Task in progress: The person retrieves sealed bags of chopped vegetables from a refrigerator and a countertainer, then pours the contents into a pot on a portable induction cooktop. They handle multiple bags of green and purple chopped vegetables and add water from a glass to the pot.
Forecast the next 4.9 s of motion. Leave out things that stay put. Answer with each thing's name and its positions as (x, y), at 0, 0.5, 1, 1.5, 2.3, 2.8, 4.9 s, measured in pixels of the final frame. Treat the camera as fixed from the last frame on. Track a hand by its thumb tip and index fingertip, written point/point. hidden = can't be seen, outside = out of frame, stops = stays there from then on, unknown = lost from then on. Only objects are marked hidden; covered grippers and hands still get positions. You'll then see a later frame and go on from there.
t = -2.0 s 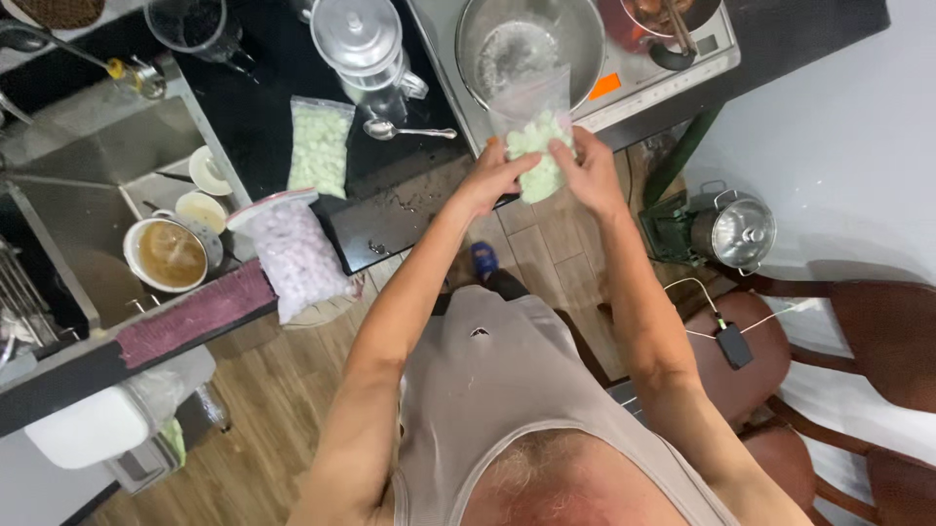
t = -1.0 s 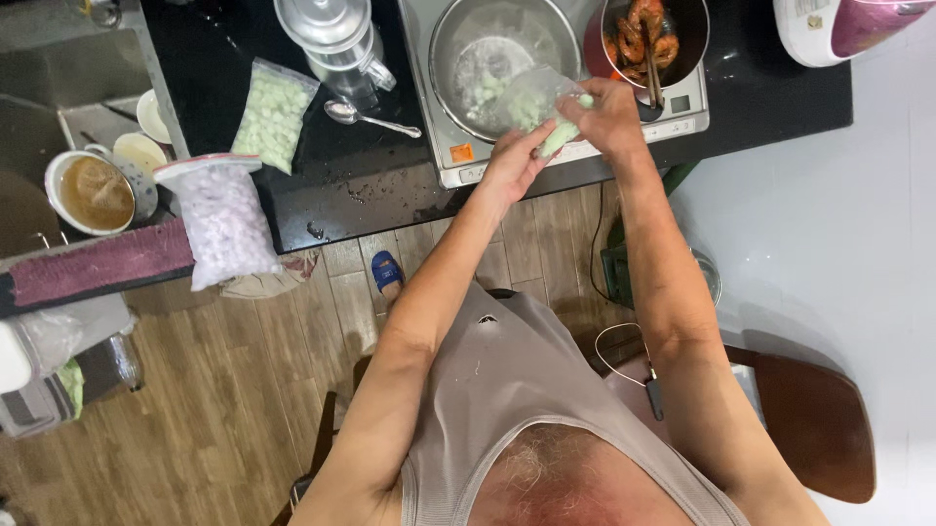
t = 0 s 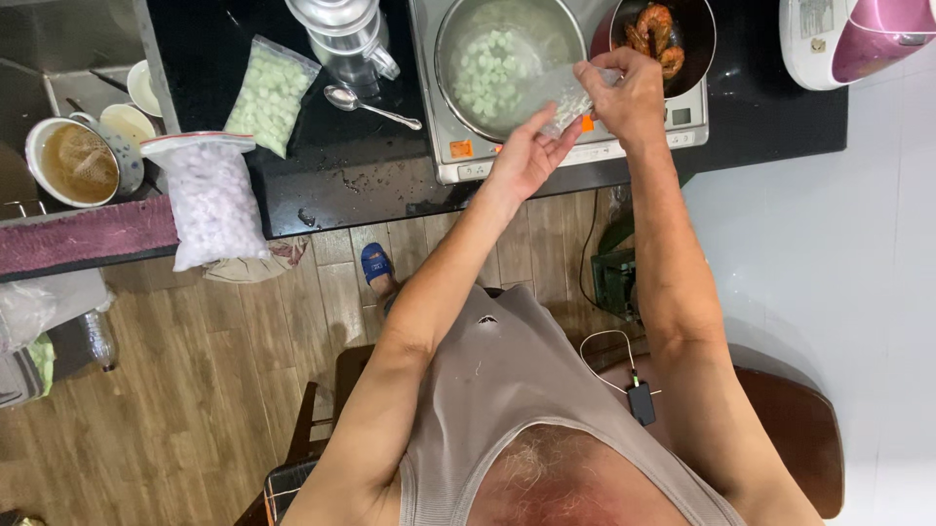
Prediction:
first clear bag of green pieces: (567, 99) (579, 84) (420, 158) (374, 167) stops
second clear bag of green pieces: (271, 96) (271, 96) (271, 96) (271, 96) (272, 93) (284, 100) (211, 99)
left hand: (546, 113)/(562, 112) (549, 111)/(564, 112) (408, 192)/(395, 165) (301, 155)/(264, 124) (306, 131)/(238, 96) (337, 142)/(258, 100) outside
right hand: (578, 66)/(592, 67) (608, 75)/(618, 48) (460, 199)/(458, 172) (406, 202)/(414, 174) (435, 210)/(441, 194) (414, 199)/(417, 186) unknown

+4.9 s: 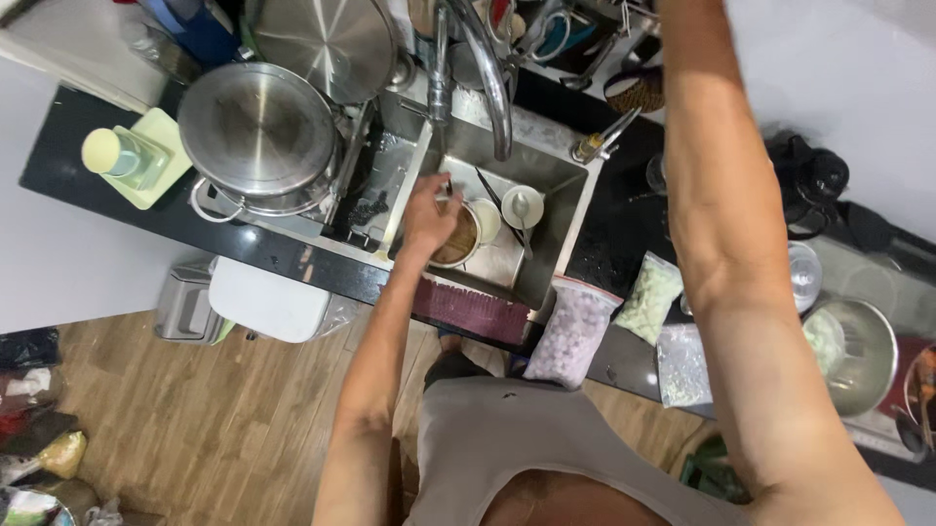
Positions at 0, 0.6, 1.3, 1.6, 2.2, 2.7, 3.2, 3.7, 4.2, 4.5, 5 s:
clear plastic cup: hidden (535, 234) (503, 182) (502, 182) (505, 180) (507, 185) (507, 187) (507, 190) (519, 211) (588, 266) (787, 411)
chrome faucet lever: (436, 131) (436, 129) (437, 139) (437, 139) (433, 137) (428, 133) (428, 130) (424, 125) (417, 85) (408, 75) (408, 75)
left hand: (458, 194)/(447, 174) (426, 144)/(410, 99) (425, 169)/(414, 119) (426, 169)/(412, 118) (430, 159)/(414, 119) (438, 139)/(408, 120) (444, 138)/(409, 119) (442, 130)/(409, 113) (435, 105)/(398, 85) (482, 212)/(469, 188) (584, 347)/(587, 324)

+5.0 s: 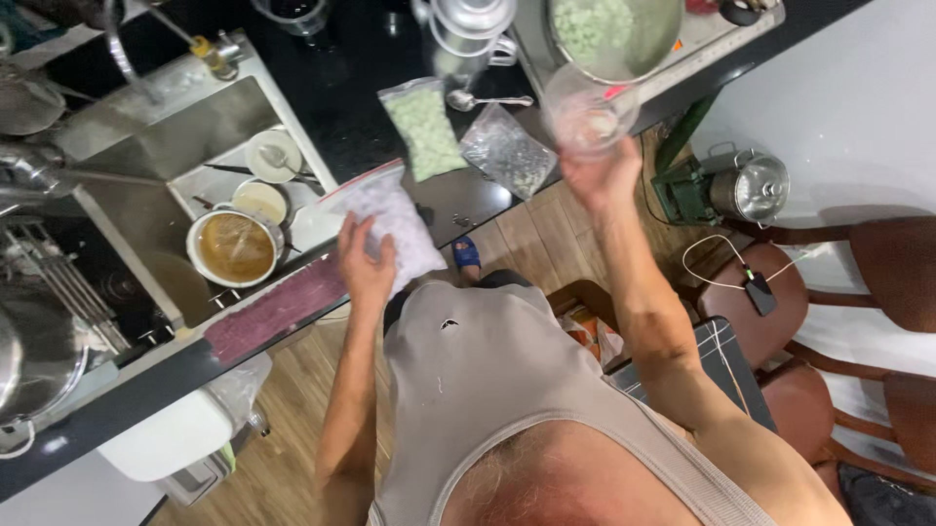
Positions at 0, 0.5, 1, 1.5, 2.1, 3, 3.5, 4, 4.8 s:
clear plastic cup: (589, 110) (676, 55) (678, 45) (703, 14) outside hidden hidden hidden hidden
left hand: (389, 239)/(371, 219) (387, 243)/(351, 225) (387, 243)/(353, 226) (388, 243)/(353, 227) (378, 243)/(344, 227) (285, 289)/(258, 276) (271, 291)/(248, 278) (326, 262)/(300, 245) (394, 237)/(354, 232)
right hand: (620, 128)/(589, 111) (719, 79)/(695, 66) (732, 58)/(707, 51) (761, 7)/(759, 3) (749, 3)/outside outside outside (194, 71)/(201, 54) (416, 168)/(429, 133)

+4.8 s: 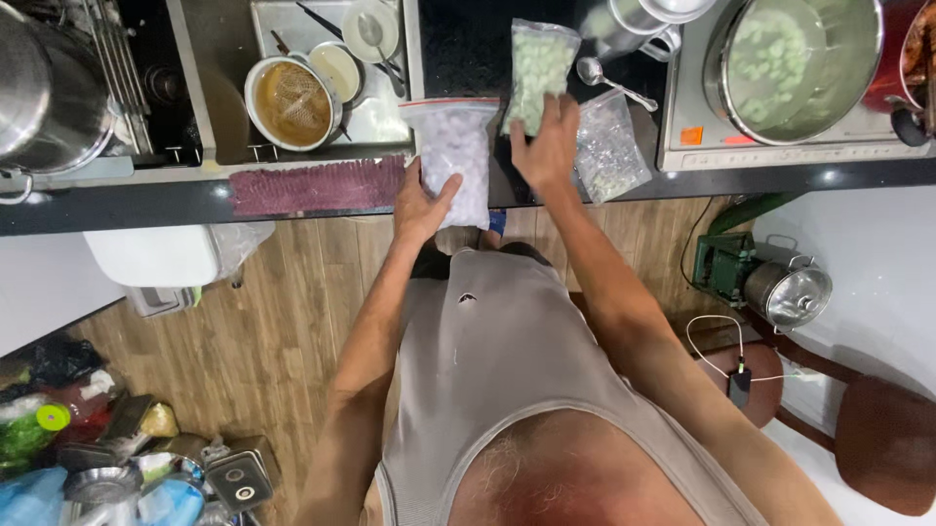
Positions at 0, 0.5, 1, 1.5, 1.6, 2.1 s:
second clear bag of green pieces: (538, 77) (532, 60) (515, 59) (510, 83) (502, 94) (510, 102)
zip bag of purple pieces: (452, 161) (447, 173) stops
left hand: (459, 179)/(421, 153) (440, 195)/(392, 174) (407, 175)/(362, 146) (462, 153)/(439, 123) (479, 121)/(448, 92) (508, 119)/(503, 82)
right hand: (514, 122)/(545, 93) (521, 87)/(552, 50) (503, 108)/(516, 49) (503, 105)/(535, 51) (502, 119)/(527, 62) (518, 102)/(525, 89)

